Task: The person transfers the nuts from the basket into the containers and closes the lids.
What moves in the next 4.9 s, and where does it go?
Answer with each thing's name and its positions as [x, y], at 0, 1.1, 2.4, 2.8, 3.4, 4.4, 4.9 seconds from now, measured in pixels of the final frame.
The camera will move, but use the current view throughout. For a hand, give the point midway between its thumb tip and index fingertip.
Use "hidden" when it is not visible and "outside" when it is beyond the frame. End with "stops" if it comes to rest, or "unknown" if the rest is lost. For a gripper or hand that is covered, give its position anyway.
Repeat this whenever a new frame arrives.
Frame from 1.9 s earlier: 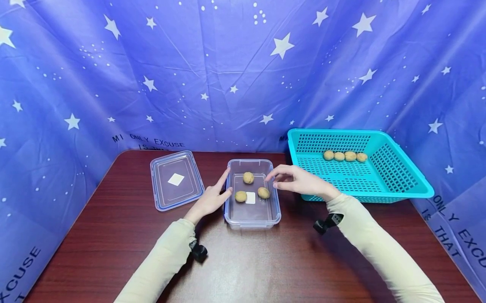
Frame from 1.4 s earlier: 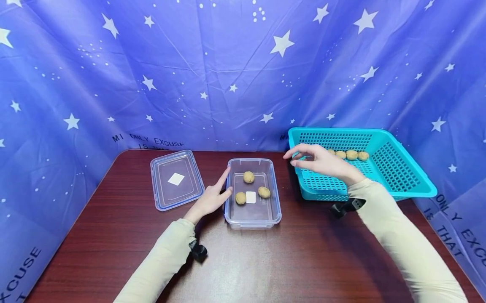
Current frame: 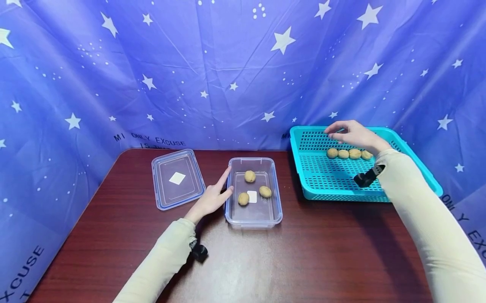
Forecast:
walnut: [332, 153] [330, 153] [325, 160] [322, 159] [322, 153] [307, 150] [294, 158]
right hand: [332, 133] [332, 146] [331, 158] [327, 160] [327, 153] [312, 150] [299, 156]

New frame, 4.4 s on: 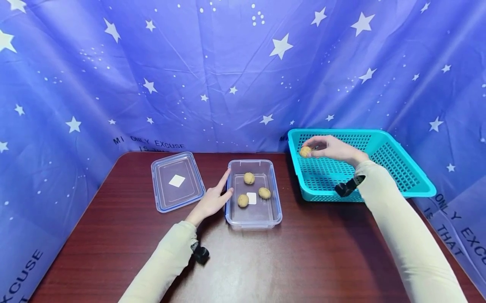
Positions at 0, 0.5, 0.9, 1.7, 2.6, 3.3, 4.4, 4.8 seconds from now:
walnut: [305, 151] [293, 159] [281, 168] [263, 184] [248, 220] stops
right hand: [310, 151] [298, 158] [285, 166] [266, 184] [272, 184] [293, 173] [321, 155] [327, 151]

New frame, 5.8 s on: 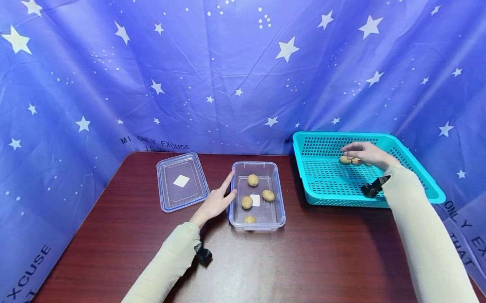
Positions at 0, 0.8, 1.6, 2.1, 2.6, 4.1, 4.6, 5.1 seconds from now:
walnut: [345, 160] [345, 159] [343, 163] [336, 172] [338, 162] [319, 158] [303, 166] [284, 180]
right hand: [348, 151] [349, 154] [347, 162] [342, 171] [343, 162] [324, 159] [308, 166] [289, 182]

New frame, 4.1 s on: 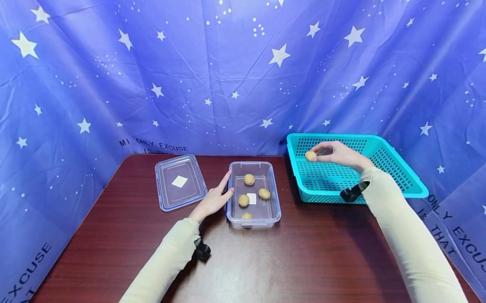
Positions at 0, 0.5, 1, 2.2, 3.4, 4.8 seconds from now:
walnut: [311, 156] [296, 163] [278, 177] [264, 208] [249, 207] [249, 207]
right hand: [316, 157] [301, 164] [283, 178] [267, 210] [277, 196] [320, 167]

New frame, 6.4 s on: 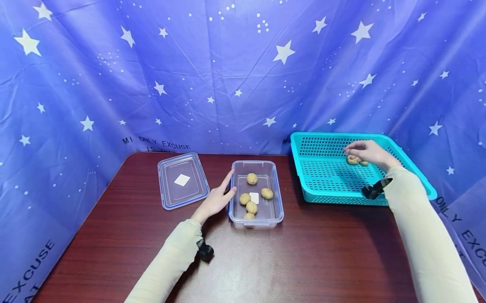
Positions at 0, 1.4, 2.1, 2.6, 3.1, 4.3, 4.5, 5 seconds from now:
walnut: [352, 160] [351, 159] [349, 159] [344, 163] [331, 169] [310, 163] [306, 160] [304, 157]
right hand: [350, 150] [357, 151] [353, 156] [349, 162] [335, 168] [313, 161] [310, 159] [309, 155]

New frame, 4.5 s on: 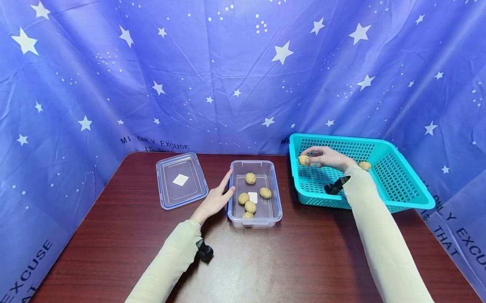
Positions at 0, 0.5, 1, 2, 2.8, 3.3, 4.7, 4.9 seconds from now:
walnut: [304, 160] [302, 157] [297, 156] [272, 179] [267, 206] stops
right hand: [308, 158] [307, 154] [302, 153] [274, 179] [269, 190] [281, 182] [321, 165] [328, 162]

